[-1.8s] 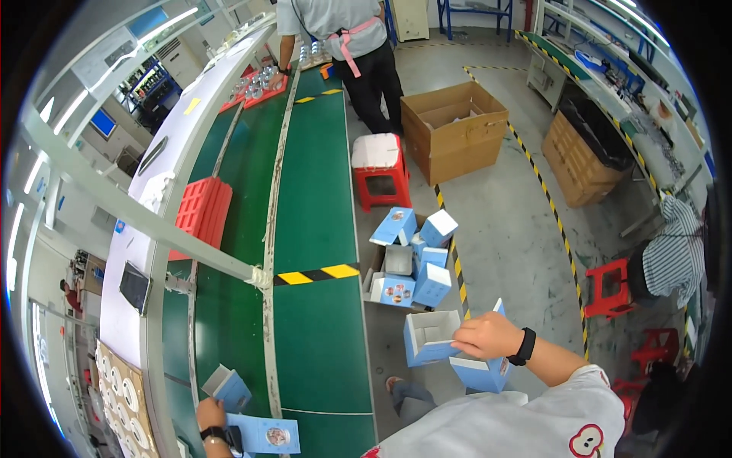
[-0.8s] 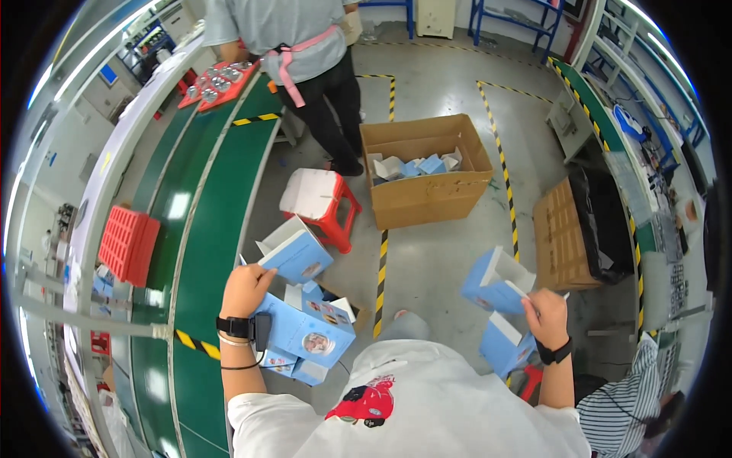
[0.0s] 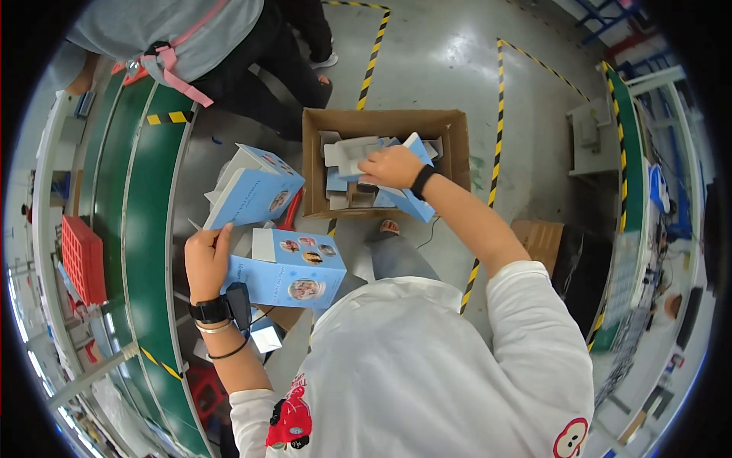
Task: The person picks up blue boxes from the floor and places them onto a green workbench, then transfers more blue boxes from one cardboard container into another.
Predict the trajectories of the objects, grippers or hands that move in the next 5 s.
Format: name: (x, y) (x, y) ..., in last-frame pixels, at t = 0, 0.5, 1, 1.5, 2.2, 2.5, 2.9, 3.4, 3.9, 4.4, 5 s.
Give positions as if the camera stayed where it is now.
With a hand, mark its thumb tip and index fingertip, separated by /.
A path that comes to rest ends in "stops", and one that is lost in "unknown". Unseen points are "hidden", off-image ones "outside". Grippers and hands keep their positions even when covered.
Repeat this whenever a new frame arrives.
pair of open light blue product boxes: (274, 230) (283, 231) (350, 182) (408, 161) (381, 176) (381, 176) (381, 176) hidden hidden hidden hidden
pair of open light blue product boxes: (387, 179) (370, 153) (378, 156) hidden hidden hidden hidden hidden hidden hidden hidden
open brown cardboard carton: (270, 325) (270, 325) (270, 325) (270, 325) (270, 325) (270, 325) (270, 325) (263, 330) (275, 330) (298, 315) (321, 253)
light blue product box: hidden hidden hidden hidden hidden hidden (270, 345) (279, 337) (292, 347) (360, 354) (405, 280)
left hand: (229, 225)/(223, 237) (243, 214)/(236, 226) (320, 153)/(315, 163) (386, 130)/(382, 137) (403, 216)/(399, 211) (342, 275)/(338, 272) (309, 367)/(302, 367) (291, 360)/(296, 359) (301, 356)/(299, 354) (302, 386)/(292, 379) (246, 315)/(209, 294)
right hand: (365, 174)/(375, 170) (345, 133)/(349, 129) (453, 187)/(452, 188) (479, 254)/(479, 256) (473, 257)/(472, 260) (454, 253)/(453, 256) (368, 264)/(370, 261) (284, 314)/(285, 299) (320, 317)/(318, 306) (377, 331)/(369, 315) (418, 263)/(402, 263)

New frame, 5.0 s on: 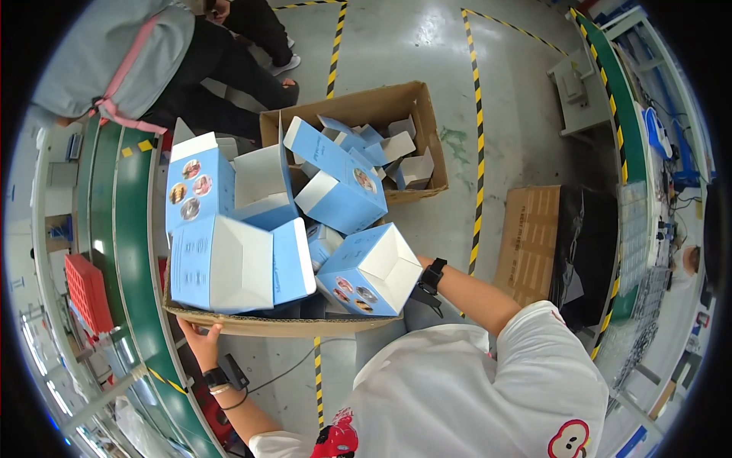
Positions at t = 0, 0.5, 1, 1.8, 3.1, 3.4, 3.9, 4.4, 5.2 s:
open brown cardboard carton: (286, 254) (305, 246) (328, 257) (321, 253) (298, 248) (283, 238) (286, 214) (287, 203) (275, 279)
light blue product box: (369, 271) (385, 242) (394, 172) (414, 117) hidden hidden hidden hidden hidden
left hand: (217, 324)/(182, 307) (235, 278)/(201, 257) (266, 247)/(230, 235) (256, 244)/(225, 232) (262, 350)/(269, 343) (249, 351)/(250, 344) (253, 294)/(239, 297) (256, 282)/(230, 291) (285, 392)/(280, 388)
right hand: (382, 252)/(368, 254) (386, 231)/(376, 240) (420, 197)/(419, 203) (424, 122)/(428, 119) (374, 171)/(392, 173) (380, 155)/(396, 157) (387, 128)/(397, 137) (395, 119)/(406, 128) (334, 166)/(349, 164)

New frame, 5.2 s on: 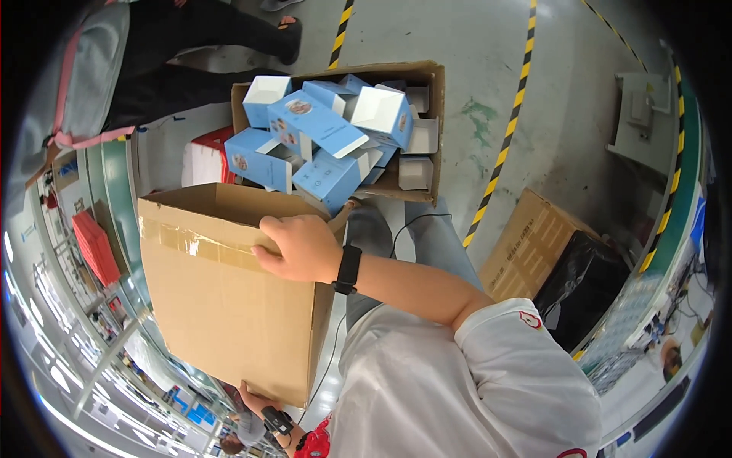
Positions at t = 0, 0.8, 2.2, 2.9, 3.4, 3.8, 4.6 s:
open brown cardboard carton: (238, 286) (259, 300) (240, 394) (245, 343) (253, 347) (256, 354) (242, 362)
bunch of open light blue product boxes: hidden (318, 315) (330, 312) (358, 173) (376, 194) (391, 173) (371, 212)
light blue product box: hidden hidden hidden (293, 342) (290, 310) (291, 313) (265, 340)
pair of open light blue product boxes: hidden (234, 303) (206, 384) (228, 344) (242, 343) (241, 347) (214, 362)
light blue product box: hidden (224, 336) (218, 407) (243, 377) (259, 379) (258, 382) (228, 391)
left hand: (242, 378)/(241, 367) (269, 398)/(275, 384) (277, 441)/(281, 430) (241, 397)/(249, 397) (249, 414)/(258, 414) (252, 417)/(263, 419) (252, 422)/(260, 417)
right hand: (261, 245)/(280, 236) (280, 372)/(293, 366) (333, 278)/(335, 270) (432, 128)/(435, 115) (388, 169)/(397, 173) (411, 168)/(420, 171) (279, 299)/(283, 291)

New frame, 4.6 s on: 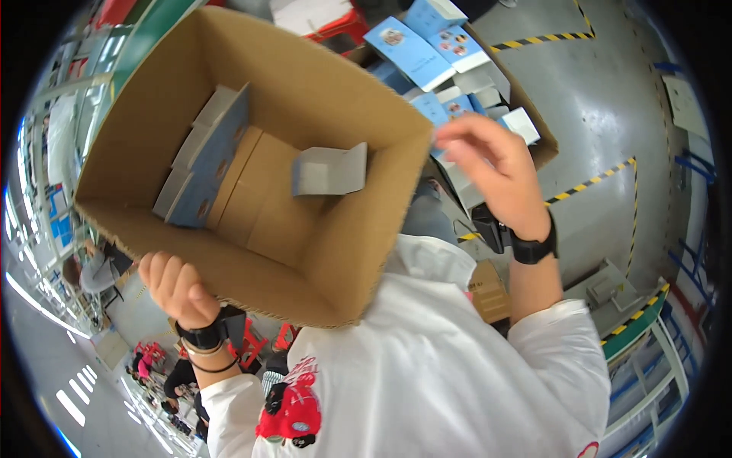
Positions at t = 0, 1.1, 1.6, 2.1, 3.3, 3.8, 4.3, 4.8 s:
open brown cardboard carton: (257, 172) (246, 141) (274, 134) (256, 153) (287, 132) (235, 129) (270, 135) (292, 142)
light blue product box: (327, 171) (281, 137) (438, 131) (487, 139) (504, 155) stops
pair of open light blue product boxes: (214, 137) (213, 100) (258, 108) (235, 147) (246, 98) (226, 91) (224, 104) (263, 98)
light blue product box: (186, 198) (164, 165) (221, 167) (224, 210) (212, 156) (142, 168) (173, 166) (228, 172)
left hand: (197, 278)/(194, 276) (222, 277)/(208, 273) (194, 215)/(193, 225) (175, 238)/(179, 255) (206, 241)/(198, 248) (242, 289)/(221, 283) (221, 294)/(207, 287) (195, 251)/(189, 257)
right hand: (439, 148)/(432, 146) (261, 111)/(259, 110) (520, 136)/(509, 117) (511, 156)/(513, 147) (488, 121)/(489, 111) (261, 95)/(254, 86) (248, 103)/(251, 103) (275, 108)/(278, 108)

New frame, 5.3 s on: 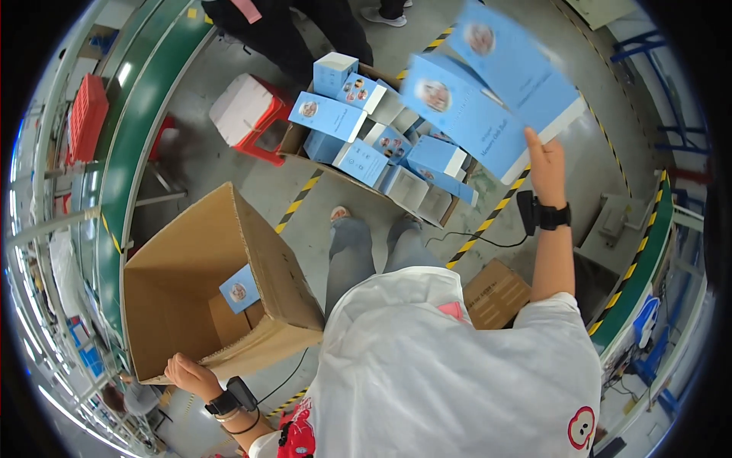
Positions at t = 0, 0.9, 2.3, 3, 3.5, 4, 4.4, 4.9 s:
open brown cardboard carton: (217, 289) (215, 289) (187, 280) (210, 292) (212, 318) (186, 313) (155, 279) (161, 220)
pair of open light blue product boxes: (492, 94) (421, 144) (414, 130) stops
light blue product box: (241, 289) (259, 272) (199, 272) (194, 294) (308, 157) (298, 144) (292, 145) (292, 145)
left hand: (178, 357)/(190, 368) (200, 354)/(208, 366) (228, 357)/(229, 370) (216, 364)/(223, 377) (213, 371)/(223, 383) (187, 361)/(197, 374) (162, 319)/(168, 326) (150, 268)/(158, 277)
right hand: (519, 132)/(518, 140) (433, 157)/(433, 168) (231, 246)/(225, 220) (219, 304)/(210, 256) (325, 152)/(337, 130) (321, 148)/(313, 124) (299, 177)/(304, 171) (216, 214)/(245, 216)

